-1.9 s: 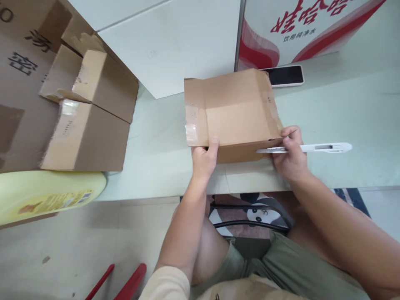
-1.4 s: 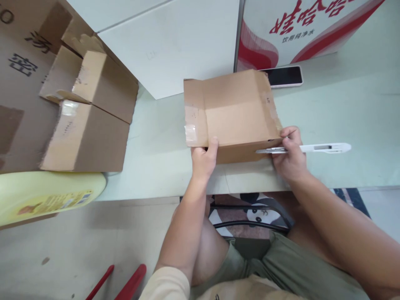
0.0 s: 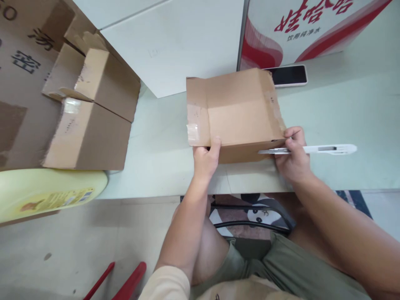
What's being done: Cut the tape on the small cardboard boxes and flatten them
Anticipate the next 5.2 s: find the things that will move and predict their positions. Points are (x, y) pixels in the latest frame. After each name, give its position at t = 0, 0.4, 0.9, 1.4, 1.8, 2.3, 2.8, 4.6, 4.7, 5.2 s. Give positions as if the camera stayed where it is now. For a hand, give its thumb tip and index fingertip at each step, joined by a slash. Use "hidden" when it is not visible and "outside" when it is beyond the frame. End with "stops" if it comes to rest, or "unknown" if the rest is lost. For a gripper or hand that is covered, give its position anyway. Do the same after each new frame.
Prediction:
right hand: (281, 140)/(287, 138) (282, 139)/(288, 138) (282, 140)/(288, 138) (281, 140)/(289, 138) (280, 140)/(289, 138) (280, 141)/(288, 139) (281, 141)/(288, 139) (279, 142)/(278, 128) stops

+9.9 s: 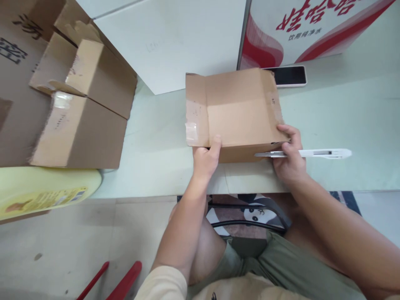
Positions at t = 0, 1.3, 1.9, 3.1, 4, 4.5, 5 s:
white utility knife: (308, 153) (309, 154) (310, 155) (317, 155) (310, 157) (313, 159) (304, 153)
left hand: (221, 132)/(217, 130) (220, 133)/(217, 131) (201, 128)/(201, 125) (190, 126)/(186, 120) (206, 128)/(201, 127) (195, 125)/(181, 123) (212, 127)/(204, 121)
right hand: (281, 144)/(278, 129) (281, 143)/(278, 130) (294, 142)/(280, 128) (310, 142)/(286, 157) (286, 146)/(265, 134) (286, 148)/(274, 125) (293, 136)/(262, 136)

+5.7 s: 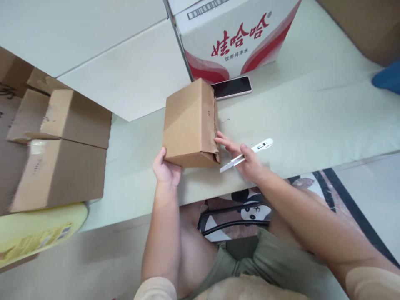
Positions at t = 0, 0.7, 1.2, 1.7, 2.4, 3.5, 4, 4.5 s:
small brown cardboard box: (191, 124) (185, 125) (162, 127) (178, 122) (178, 137) (186, 143) (184, 142) (188, 145)
white utility knife: (248, 154) (257, 154) (253, 153) (251, 152) (263, 150) (257, 154) (259, 152) (255, 145)
left hand: (165, 146)/(171, 143) (177, 158)/(157, 134) (149, 145)/(155, 142) (190, 150)/(182, 145) (164, 154)/(160, 144) (152, 152)/(167, 139) (151, 154)/(170, 148) (164, 153)/(164, 152)
right hand: (241, 142)/(213, 141) (257, 135)/(219, 151) (237, 146)/(220, 158) (231, 148)/(217, 150) (245, 143)/(224, 147) (237, 157)/(228, 171) (240, 148)/(225, 146) (243, 134)/(229, 143)

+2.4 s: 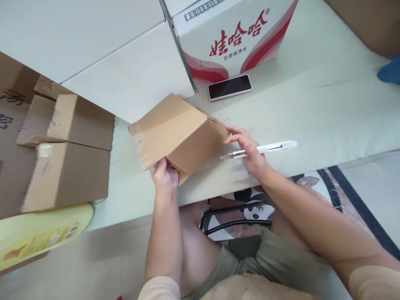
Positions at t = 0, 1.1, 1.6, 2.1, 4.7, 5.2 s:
small brown cardboard box: (177, 137) (185, 144) (183, 142) (187, 145) hidden (209, 170)
white utility knife: (262, 149) (256, 154) (259, 151) (254, 144) hidden (254, 139)
left hand: (164, 155)/(160, 145) (152, 154)/(166, 140) (151, 155)/(170, 149) (165, 154)/(164, 153) unknown
right hand: (244, 142)/(224, 147) (236, 157)/(228, 170) (239, 148)/(224, 146) (241, 133)/(228, 143) unknown

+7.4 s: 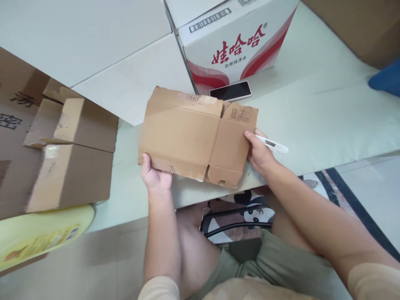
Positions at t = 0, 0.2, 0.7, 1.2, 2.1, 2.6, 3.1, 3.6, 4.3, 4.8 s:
small brown cardboard box: (198, 137) (197, 138) (197, 137) (195, 139) (197, 141) (197, 142) (194, 135) (194, 137) (193, 127) (194, 137)
white utility knife: (267, 142) (266, 142) (266, 142) (264, 143) (265, 143) (266, 142) (262, 144) (262, 144) (262, 147) (259, 151)
left hand: (142, 150)/(151, 144) (141, 150)/(151, 143) (140, 151)/(150, 143) (142, 152)/(149, 145) (144, 152)/(151, 146) (145, 151)/(151, 146) (154, 151)/(152, 147) (153, 151)/(153, 147) (148, 149)/(153, 144) (148, 150)/(150, 144)
right hand: (244, 131)/(243, 130) (244, 131)/(242, 129) (243, 131)/(242, 131) (243, 131)/(240, 131) (242, 131)/(241, 131) (243, 131)/(242, 130) (241, 131)/(239, 131) (242, 131)/(239, 131) (237, 138)/(235, 136) (227, 150)/(227, 150)

